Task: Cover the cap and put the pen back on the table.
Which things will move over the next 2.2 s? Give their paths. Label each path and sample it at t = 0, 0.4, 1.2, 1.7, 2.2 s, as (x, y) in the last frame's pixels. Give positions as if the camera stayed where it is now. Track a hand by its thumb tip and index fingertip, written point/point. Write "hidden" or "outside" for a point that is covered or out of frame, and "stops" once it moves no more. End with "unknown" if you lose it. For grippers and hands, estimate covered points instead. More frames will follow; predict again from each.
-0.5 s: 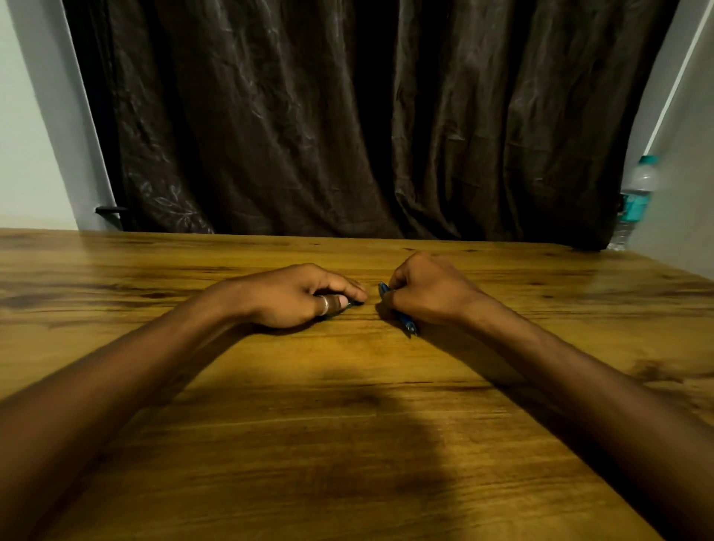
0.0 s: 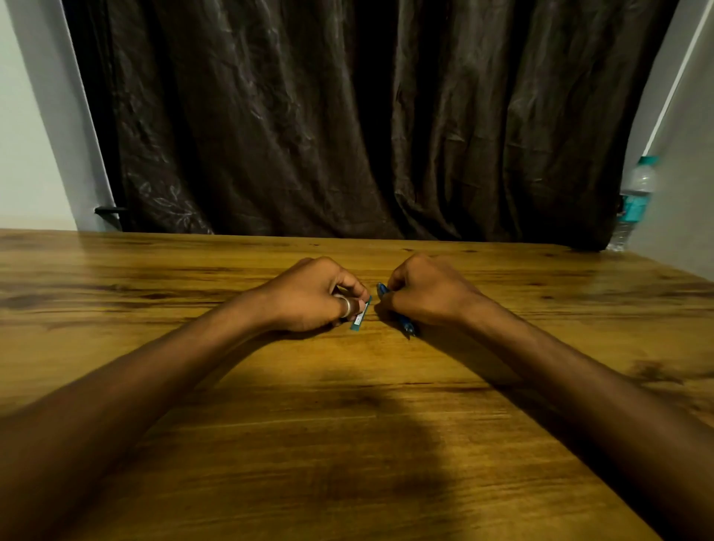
left hand: (361, 304)/(372, 297) (371, 311)/(378, 302) (379, 305)/(376, 301) (365, 296)/(346, 282) (361, 309)/(345, 281)
right hand: (381, 309)/(392, 312) (382, 302)/(391, 306) (378, 299)/(389, 300) (381, 251)/(399, 286) (374, 270)/(392, 294)

